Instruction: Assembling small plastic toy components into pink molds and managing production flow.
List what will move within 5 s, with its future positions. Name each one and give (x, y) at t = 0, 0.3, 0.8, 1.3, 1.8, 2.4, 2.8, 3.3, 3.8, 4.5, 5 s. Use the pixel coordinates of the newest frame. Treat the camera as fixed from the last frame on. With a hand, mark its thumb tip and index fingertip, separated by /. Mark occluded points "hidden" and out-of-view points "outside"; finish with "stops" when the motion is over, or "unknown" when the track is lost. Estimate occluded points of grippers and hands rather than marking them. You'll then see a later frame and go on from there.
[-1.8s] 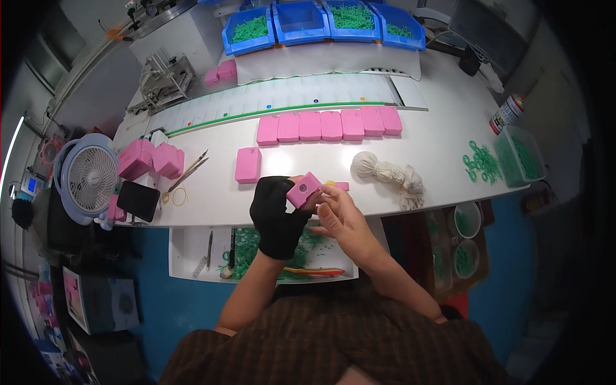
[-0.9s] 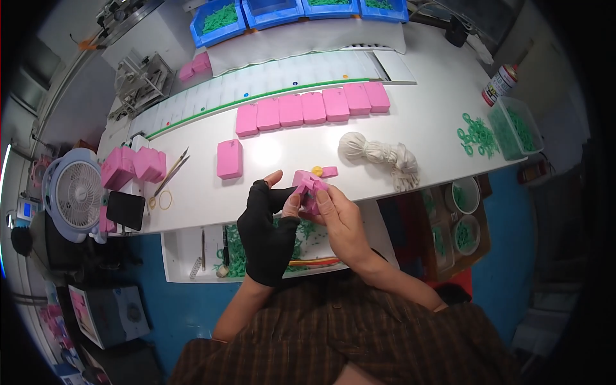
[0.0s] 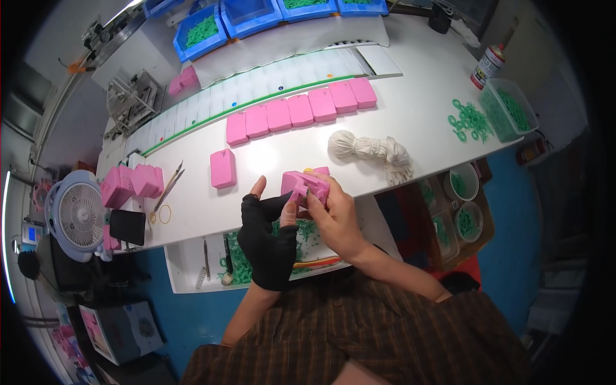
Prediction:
pink silicone mold: (305, 189) (292, 195) (282, 211) (266, 225) (269, 218) (258, 195) (255, 189) (254, 187) (261, 192) (230, 195) (229, 194)
green molded ring: hidden (300, 196) (285, 213) (282, 234) (283, 216) (272, 192) (266, 185) (267, 186) (271, 191) (295, 200) (295, 202)
left hand: (289, 204)/(264, 180) (255, 189)/(241, 169) (313, 245)/(265, 196) (202, 235)/(282, 214) (253, 242)/(281, 201) (228, 194)/(262, 178) (244, 185)/(251, 170) (272, 207)/(256, 175) (281, 212)/(265, 178) (267, 195)/(269, 189) (232, 189)/(265, 190)
right hand: (309, 196)/(309, 175) (311, 191)/(301, 181) (302, 191)/(301, 215) (302, 233)/(301, 222) (296, 213)/(299, 216) (287, 196)/(295, 178) (282, 207)/(293, 187) (279, 184)/(278, 194) (277, 183)/(282, 203) (305, 185)/(309, 211) (304, 185)/(313, 210)

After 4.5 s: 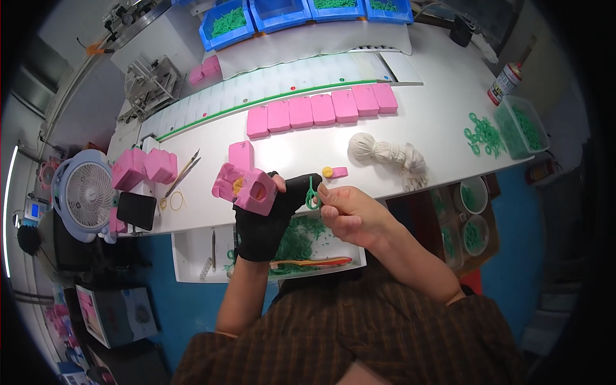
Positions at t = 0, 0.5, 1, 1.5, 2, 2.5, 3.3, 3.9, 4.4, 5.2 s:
pink silicone mold: (245, 188) (245, 186) (266, 176) (287, 168) (283, 179) stops
green molded ring: (312, 198) (311, 200) (355, 187) (351, 188) (341, 191) (331, 196) (307, 224) (306, 226) (308, 225) (312, 227)
left hand: (284, 191)/(285, 186) (249, 182)/(283, 186) (260, 177)/(285, 160) (321, 198)/(317, 175) (323, 206)/(325, 200) (321, 208)/(327, 204) (317, 237)/(301, 216) (302, 226)/(305, 221) stops
right hand: (323, 184)/(325, 210) (321, 183)/(328, 209) (356, 183)/(353, 199) (349, 201)/(358, 197) (341, 204)/(350, 202) (326, 209)/(330, 194) (326, 226)/(325, 220) (324, 227)/(324, 222) (325, 229)/(325, 224) (333, 229)/(334, 223)

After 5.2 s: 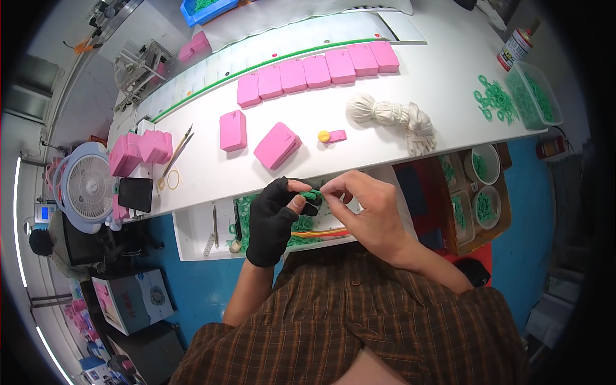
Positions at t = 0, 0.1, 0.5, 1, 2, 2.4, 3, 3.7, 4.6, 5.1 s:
pink silicone mold: (277, 146) (277, 146) (277, 146) (277, 146) (274, 141) (283, 188) (265, 184) (259, 178) (253, 178) (253, 178)
pink and yellow mold insert: (331, 136) (331, 136) (331, 136) (331, 136) (331, 136) (331, 136) (331, 136) (306, 189) (287, 188) (289, 193)
green molded ring: (309, 195) (311, 195) (317, 196) (428, 170) hidden hidden hidden hidden hidden hidden
left hand: (303, 197)/(307, 190) (305, 199)/(308, 192) (311, 202)/(313, 189) (320, 184)/(320, 167) (291, 153)/(263, 126) (292, 204)/(267, 173) (260, 179)/(270, 182) (254, 177)/(241, 165) (250, 181)/(239, 167) (248, 184)/(238, 167)
right hand: (332, 197)/(333, 191) (334, 198)/(336, 192) (342, 198)/(342, 193) (438, 183)/(440, 180) (444, 137)/(440, 133) (290, 171)/(300, 190) (336, 129)/(338, 121) (323, 181)/(293, 170) (304, 182)/(284, 171) (305, 188)/(290, 175)

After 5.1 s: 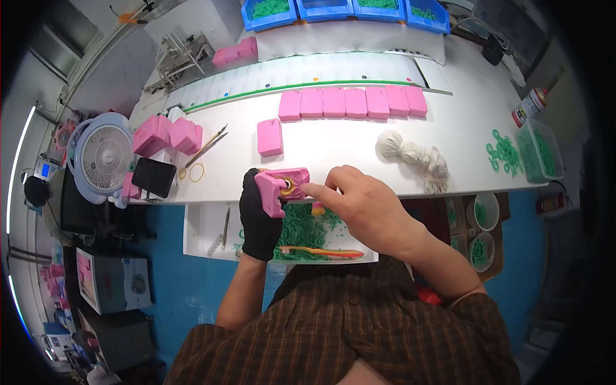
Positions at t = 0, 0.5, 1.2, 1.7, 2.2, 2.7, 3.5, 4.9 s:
pink silicone mold: (280, 189) (273, 189) (296, 196) (288, 193) (283, 189) (291, 183) (305, 177) (334, 188)
pink and yellow mold insert: (318, 208) (327, 200) (313, 194) (305, 191) (301, 192) (308, 185) hidden hidden
left hand: (275, 193)/(269, 175) (274, 186)/(274, 181) (290, 186)/(294, 184) (291, 183)/(295, 180) (279, 179)/(295, 176) (288, 174)/(298, 171) (315, 190)/(299, 162) (323, 199)/(321, 185)
right hand: (334, 205)/(323, 191) (336, 199)/(340, 195) (324, 189)/(320, 187) (314, 183)/(316, 182) (319, 183)/(313, 177) (315, 176)/(318, 175) (325, 178)/(323, 174) (334, 192)/(334, 174)

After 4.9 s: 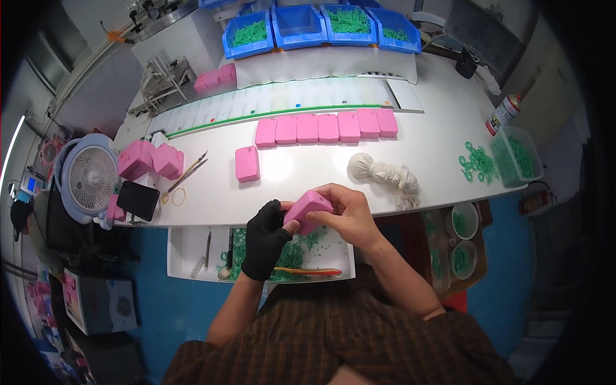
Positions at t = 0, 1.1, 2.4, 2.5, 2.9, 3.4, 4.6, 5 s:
pink silicone mold: (308, 211) (291, 89) (327, 86) (353, 87) (356, 85) (378, 86) (179, 114) (179, 114)
pink silicone mold: (247, 164) (247, 164) (247, 164) (247, 164) (247, 164) (247, 164) (255, 167) (289, 206)
left hand: (298, 222)/(295, 208) (300, 104)/(281, 91) (315, 102)/(319, 81) (341, 105)/(345, 84) (346, 103)/(346, 84) (369, 103)/(368, 83) (264, 178)/(247, 155) (294, 225)/(286, 189)
right hand: (308, 214)/(308, 197) (337, 202)/(336, 195) (344, 207)/(343, 199) (343, 208)/(342, 200) (341, 210)/(341, 201) (343, 213)/(342, 204) (333, 198)/(329, 198) (298, 190)/(301, 214)

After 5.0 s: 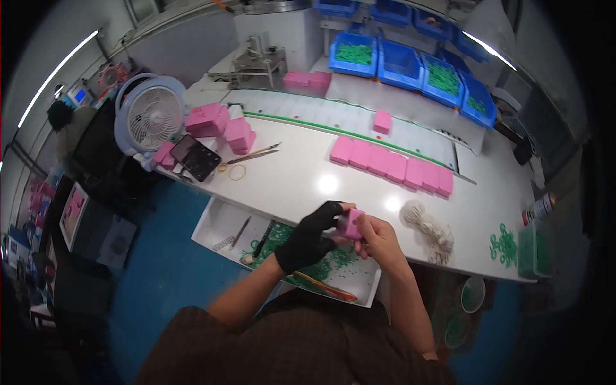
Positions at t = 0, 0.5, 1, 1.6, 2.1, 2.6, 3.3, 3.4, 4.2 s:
pink silicone mold: (351, 224) (355, 218) (358, 214) (355, 210) (318, 181) (346, 185) (298, 217) (299, 216) (303, 215)
pink and yellow mold insert: hidden hidden hidden (372, 225) (380, 230) (388, 216) stops
left hand: (345, 242)/(353, 208) (363, 226)/(362, 212) (366, 219)/(361, 216) (359, 203)/(360, 208) (305, 169)/(319, 172) (347, 179)/(338, 177) (301, 227)/(289, 203) (302, 229)/(289, 204) (308, 241)/(287, 206)
right hand: (363, 214)/(354, 235) (373, 226)/(363, 242) (365, 224)/(364, 246) (368, 226)/(373, 248) (394, 223)/(391, 253) (393, 207)/(402, 211) (314, 214)/(297, 205) (315, 214)/(298, 205) (324, 216)/(320, 205)

